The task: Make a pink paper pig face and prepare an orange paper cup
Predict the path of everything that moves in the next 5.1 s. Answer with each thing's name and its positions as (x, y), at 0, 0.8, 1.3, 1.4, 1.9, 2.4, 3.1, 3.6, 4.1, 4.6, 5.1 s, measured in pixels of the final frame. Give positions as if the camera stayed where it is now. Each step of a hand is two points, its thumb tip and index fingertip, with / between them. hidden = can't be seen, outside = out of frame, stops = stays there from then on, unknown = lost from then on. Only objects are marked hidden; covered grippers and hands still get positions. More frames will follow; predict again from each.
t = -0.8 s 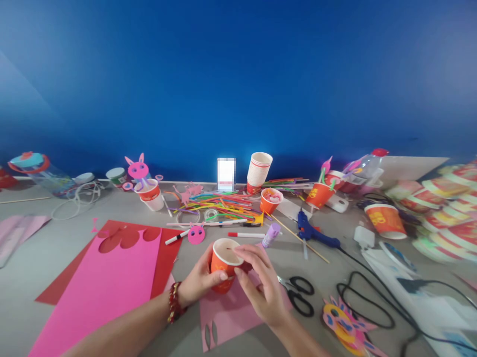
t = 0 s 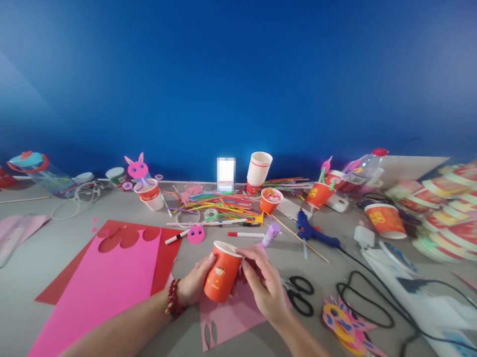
orange paper cup: (223, 272) (225, 261) (228, 262) (228, 262) (228, 261) (230, 258) (130, 218) (94, 203) (93, 200) (92, 196) (92, 196)
left hand: (215, 252)/(234, 270) (230, 275)/(226, 243) (234, 277)/(228, 243) (234, 276)/(228, 243) (235, 270)/(231, 244) (235, 269)/(233, 243) unknown
right hand: (245, 262)/(236, 255) (237, 273)/(241, 242) (233, 274)/(237, 240) (231, 273)/(236, 241) (230, 270)/(235, 241) (234, 269)/(242, 238) (238, 262)/(241, 238) (234, 261)/(234, 244) (233, 262)/(232, 246) (234, 263)/(232, 247) (233, 267)/(229, 251)

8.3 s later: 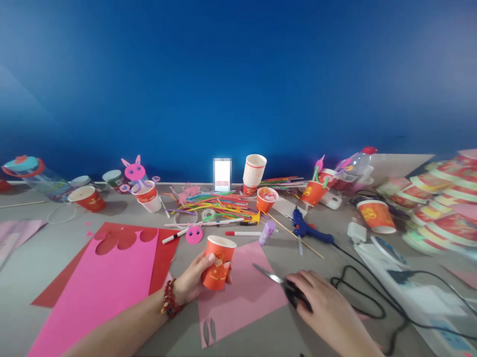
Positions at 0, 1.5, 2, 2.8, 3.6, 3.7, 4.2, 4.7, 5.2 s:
orange paper cup: (218, 263) (201, 263) (222, 277) (221, 255) (221, 252) (221, 252) (222, 253) (222, 253) (218, 250)
black-handled scissors: (287, 286) (261, 267) (250, 261) (256, 278) (255, 279) (255, 279) (257, 277) stops
left hand: (217, 256)/(228, 262) (187, 244)/(222, 251) (213, 256)/(233, 247) (215, 251)/(219, 249) (217, 254)/(222, 253) stops
right hand: (308, 300)/(288, 283) (255, 256)/(247, 242) (240, 252)/(233, 233) (243, 269)/(231, 266) (236, 265)/(229, 265) stops

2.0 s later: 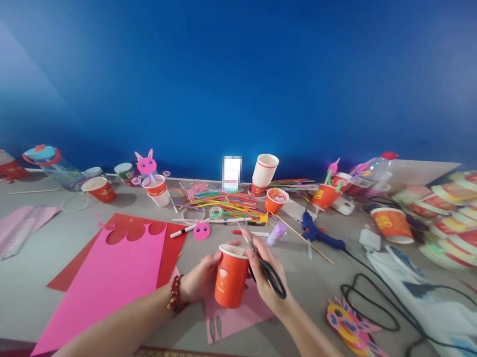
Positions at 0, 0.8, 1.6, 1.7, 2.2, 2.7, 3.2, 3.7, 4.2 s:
orange paper cup: (231, 276) (230, 253) (231, 251) (231, 251) (232, 252) (231, 252) (228, 248) (224, 248) (222, 250)
black-handled scissors: (261, 262) (267, 279) (266, 281) (266, 281) (267, 279) (267, 278) (266, 276) (263, 284) (262, 278)
left hand: (222, 255)/(242, 247) (225, 249)/(228, 247) (227, 253)/(231, 251) (227, 253)/(231, 252) (228, 253)/(233, 252) (228, 253)/(232, 253) stops
right hand: (250, 252)/(243, 232) (253, 269)/(241, 266) (246, 265)/(239, 264) (246, 264)/(238, 264) (247, 262)/(238, 264) (247, 264)/(238, 263) (247, 263)/(237, 266) (244, 267)/(234, 267) (243, 265)/(232, 260)

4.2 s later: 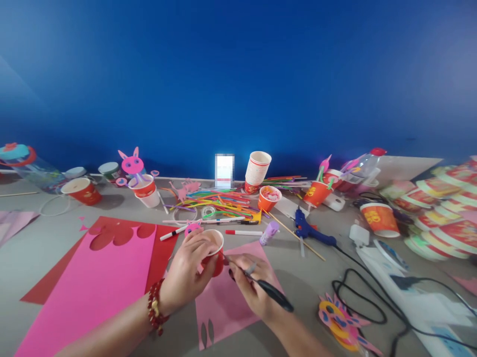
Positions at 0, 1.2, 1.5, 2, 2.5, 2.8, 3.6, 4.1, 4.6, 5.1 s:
orange paper cup: (213, 252) (213, 250) (216, 247) (227, 239) (225, 237) (227, 232) (226, 231) (229, 237) (214, 237) (212, 243)
black-handled scissors: (253, 281) (252, 278) (253, 287) (254, 283) (252, 285) (252, 279) (252, 276) (255, 291) (253, 290) (258, 281)
left hand: (214, 255)/(220, 256) (215, 253)/(221, 254) (215, 251)/(218, 249) (214, 252)/(216, 251) (219, 254)/(218, 258) (220, 254)/(220, 259) (220, 251)/(222, 253) (220, 253)/(213, 223) (217, 259)/(214, 225) (224, 266)/(219, 247)
right hand: (234, 268)/(223, 263) (233, 264)/(223, 260) (234, 267)/(224, 260) (235, 265)/(224, 259) (234, 266)/(223, 258) (233, 264)/(223, 261) (234, 261)/(225, 261) (237, 271)/(225, 262) (233, 275)/(226, 270) (236, 271)/(230, 276)

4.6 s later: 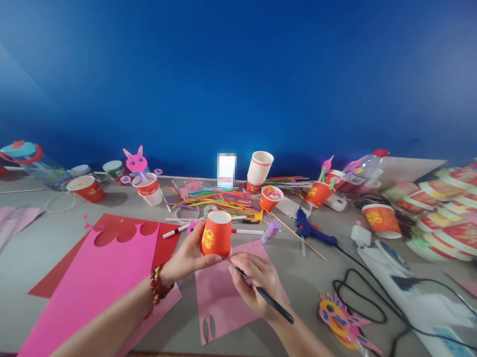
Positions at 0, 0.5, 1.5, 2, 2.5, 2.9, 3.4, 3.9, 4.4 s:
orange paper cup: (217, 235) (215, 241) (212, 259) (212, 255) (217, 272) (219, 255) (222, 258) stops
black-handled scissors: (255, 287) (259, 278) (253, 259) (259, 263) (259, 259) (265, 274) (262, 279) (268, 274) (266, 268)
left hand: (220, 256)/(217, 223) (226, 263)/(221, 245) (224, 275)/(217, 240) (226, 279)/(216, 239) (222, 279)/(224, 251) (208, 240)/(219, 233) (226, 262)/(225, 229) (229, 267)/(223, 229) (228, 263)/(222, 229)
right hand: (235, 273)/(228, 267) (238, 268)/(232, 273) (239, 252)/(235, 257) (243, 254)/(239, 261) (243, 251)/(238, 257) (247, 261)/(243, 268) (245, 264)/(240, 266) (247, 259)/(243, 269) (248, 254)/(244, 266)

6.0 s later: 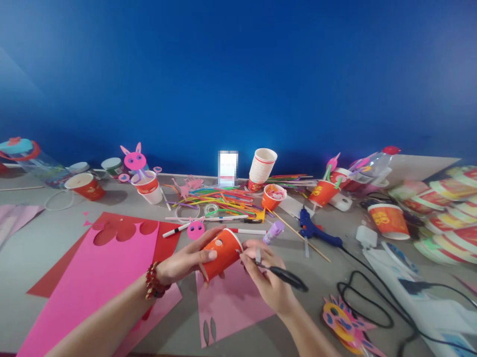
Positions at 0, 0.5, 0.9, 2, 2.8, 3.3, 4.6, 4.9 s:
orange paper cup: (221, 254) (221, 250) (214, 248) (211, 257) (211, 259) (211, 255) (205, 281) (206, 276)
black-handled scissors: (264, 268) (262, 258) (256, 284) (257, 277) (257, 277) (264, 272) (254, 268) (256, 268)
left hand: (216, 252)/(225, 226) (222, 278)/(223, 230) (214, 239)/(228, 243) (217, 278)/(217, 241) (220, 284)/(216, 243) (211, 266)/(222, 244) (220, 306)/(208, 258) (217, 307)/(208, 252)
right hand: (246, 257)/(244, 265) (248, 247)/(247, 256) (238, 271)/(236, 281) (237, 268)/(235, 281) (237, 269)/(237, 284) (243, 262)/(242, 277) (238, 254)/(236, 280) (240, 257)/(236, 276)

